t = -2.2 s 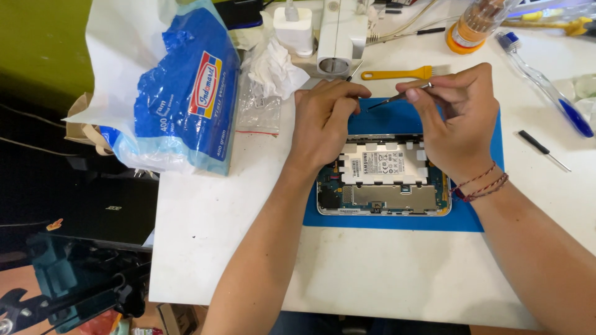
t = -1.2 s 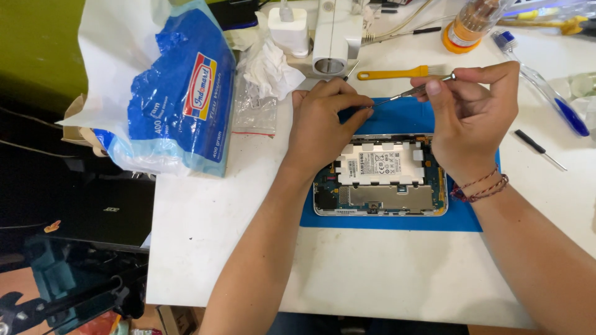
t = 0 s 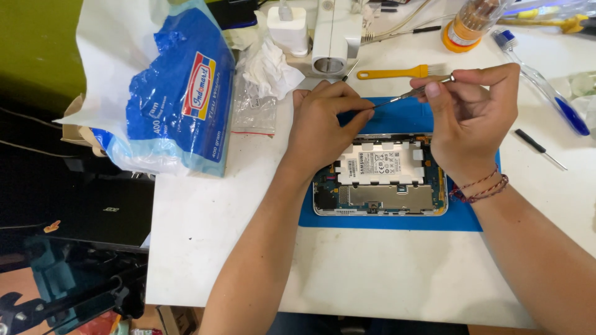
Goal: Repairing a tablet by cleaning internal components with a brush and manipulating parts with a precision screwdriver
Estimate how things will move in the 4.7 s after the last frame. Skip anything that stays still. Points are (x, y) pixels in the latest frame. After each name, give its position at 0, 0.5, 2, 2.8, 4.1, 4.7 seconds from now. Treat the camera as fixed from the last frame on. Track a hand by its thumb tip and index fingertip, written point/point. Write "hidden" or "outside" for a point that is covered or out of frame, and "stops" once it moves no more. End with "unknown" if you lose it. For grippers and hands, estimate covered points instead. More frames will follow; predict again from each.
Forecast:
silver precision screwdriver: (414, 92) (411, 95) (347, 131) (341, 128) (337, 125) (336, 128)
left hand: (372, 111)/(375, 111) (373, 115)/(375, 108) (329, 92)/(351, 94) (323, 89)/(346, 93) (305, 92)/(327, 91) (306, 91)/(326, 92)
right hand: (432, 80)/(459, 82) (429, 84)/(458, 84) (358, 126)/(367, 123) (341, 127)/(347, 119) (335, 127)/(334, 112) (341, 123)/(338, 113)

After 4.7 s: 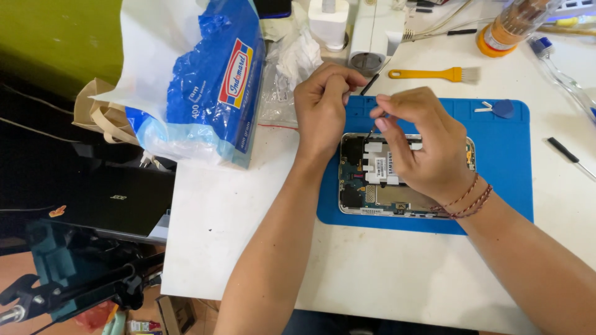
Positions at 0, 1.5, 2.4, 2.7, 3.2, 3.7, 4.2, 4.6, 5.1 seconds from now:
silver precision screwdriver: (376, 123) (430, 84) (442, 77) (442, 78) (445, 79) (445, 83) (441, 86) (438, 140) (390, 168)
left hand: (342, 85)/(363, 86) (352, 85)/(375, 95) (402, 113)/(401, 96) (401, 105)/(403, 98) (401, 107)/(400, 101) (400, 107)/(399, 100) (395, 90)/(402, 82) (392, 91)/(395, 86) (415, 139)/(415, 101)
right hand: (381, 118)/(380, 107) (448, 61)/(460, 55) (463, 61)/(473, 51) (462, 62)/(473, 52) (461, 63)/(477, 57) (464, 69)/(480, 63) (461, 71)/(477, 63) (469, 120)/(471, 106) (405, 160)/(404, 152)

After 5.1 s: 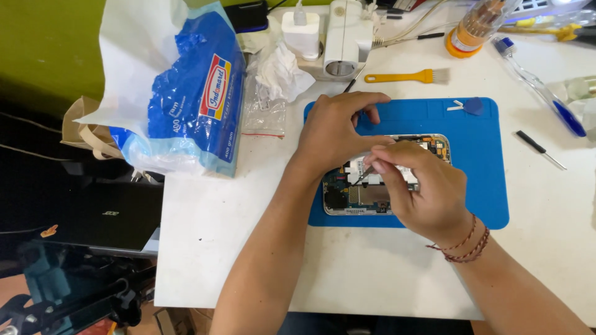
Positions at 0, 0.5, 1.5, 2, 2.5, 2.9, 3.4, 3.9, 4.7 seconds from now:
silver precision screwdriver: (367, 169) (357, 174) (353, 174) (352, 174) (349, 175) (347, 175) (353, 178) (345, 175) (404, 142)
left hand: (392, 140)/(390, 105) (392, 138)/(389, 105) (392, 131)/(387, 103) (392, 130)/(388, 103) (392, 129)/(386, 104) (392, 128)/(386, 103) (392, 128)/(385, 104) (391, 128)/(384, 104) (351, 85)/(361, 82)
right hand: (380, 161)/(379, 153) (362, 170)/(365, 160) (352, 178)/(357, 171) (353, 176)/(355, 173) (348, 181)/(352, 171) (351, 183)/(346, 170) (345, 185)/(360, 175) (349, 179)/(349, 170) (406, 131)/(433, 105)

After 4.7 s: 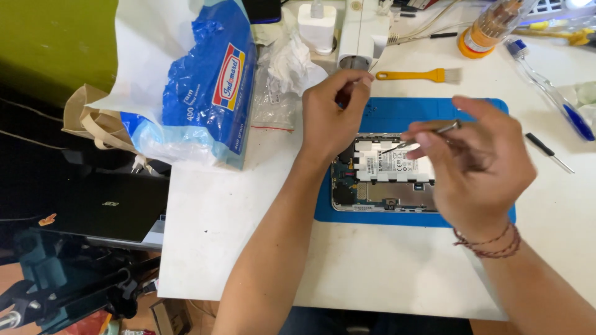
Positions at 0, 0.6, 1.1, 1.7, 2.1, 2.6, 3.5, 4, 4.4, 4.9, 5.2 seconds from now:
silver precision screwdriver: (419, 139) (417, 86) (413, 88) (420, 86) (422, 86) (424, 86) (428, 85) (429, 87) (487, 67) (409, 160) (401, 164)
left hand: (365, 81)/(374, 79) (343, 81)/(363, 77) (347, 84)/(366, 81) (378, 110)/(386, 96) (382, 109)/(387, 104) (391, 116)/(392, 98) (387, 110)/(390, 103) (393, 122)/(389, 98) (382, 107)/(387, 97) (399, 140)/(394, 105) (399, 136)/(393, 104)
right hand: (422, 128)/(451, 102) (422, 77)/(430, 76) (419, 79)/(426, 77) (430, 73)/(434, 75) (432, 72)/(435, 74) (434, 71)/(437, 75) (436, 74)/(436, 77) (435, 77)/(439, 78) (501, 46)/(509, 25) (413, 152)/(422, 129) (401, 158)/(405, 138)

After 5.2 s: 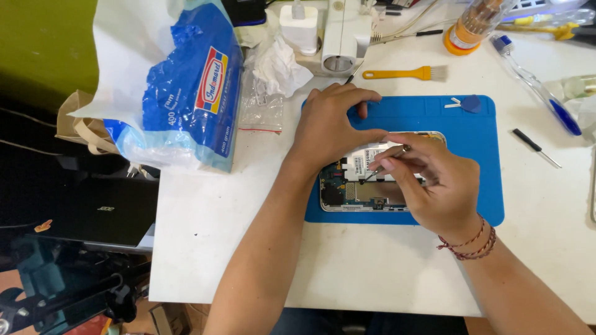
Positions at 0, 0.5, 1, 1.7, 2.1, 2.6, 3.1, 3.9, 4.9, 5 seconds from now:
silver precision screwdriver: (386, 164) (381, 166) (382, 165) (385, 164) (387, 163) (393, 161) (434, 116) (432, 119) stops
left hand: (386, 134)/(380, 103) (387, 134)/(378, 104) (387, 133)/(378, 104) (385, 132)/(378, 104) (386, 134)/(378, 106) (387, 125)/(379, 108) (385, 139)/(394, 117) (387, 128)/(391, 124) stops
right hand: (386, 158)/(389, 137) (383, 161)/(385, 142) (385, 158)/(387, 143) (389, 157)/(389, 141) (393, 155)/(394, 138) (402, 150)/(406, 138) (450, 108)/(456, 110) (445, 111)/(453, 114) stops

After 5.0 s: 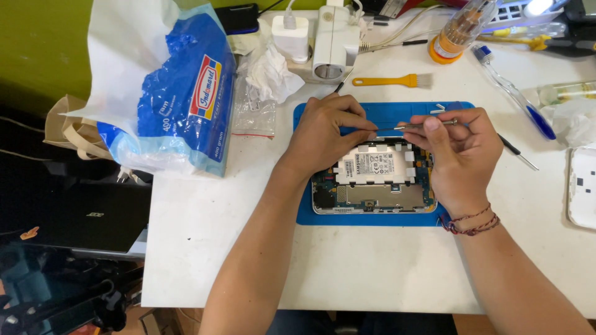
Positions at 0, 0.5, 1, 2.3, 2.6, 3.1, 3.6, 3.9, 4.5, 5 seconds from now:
silver precision screwdriver: (417, 125) (410, 132) (410, 132) (409, 135) (391, 163) (376, 172) (369, 175) (364, 173) (355, 176) (359, 173)
left hand: (376, 134)/(377, 132) (374, 136)/(376, 130) (372, 135)/(376, 131) (363, 136)/(378, 122) (381, 146)/(379, 120) (379, 149)/(378, 121) (380, 148)/(378, 122) (376, 145)/(378, 123) (378, 148)/(378, 122) (381, 148)/(378, 121)
right hand: (430, 118)/(438, 121) (417, 129)/(424, 128) (417, 129)/(424, 128) (422, 133)/(431, 107) (400, 154)/(410, 127) (383, 164)/(387, 141) (374, 171)/(371, 152) (370, 170)/(366, 153) (356, 177)/(356, 166) (358, 176)/(359, 161)

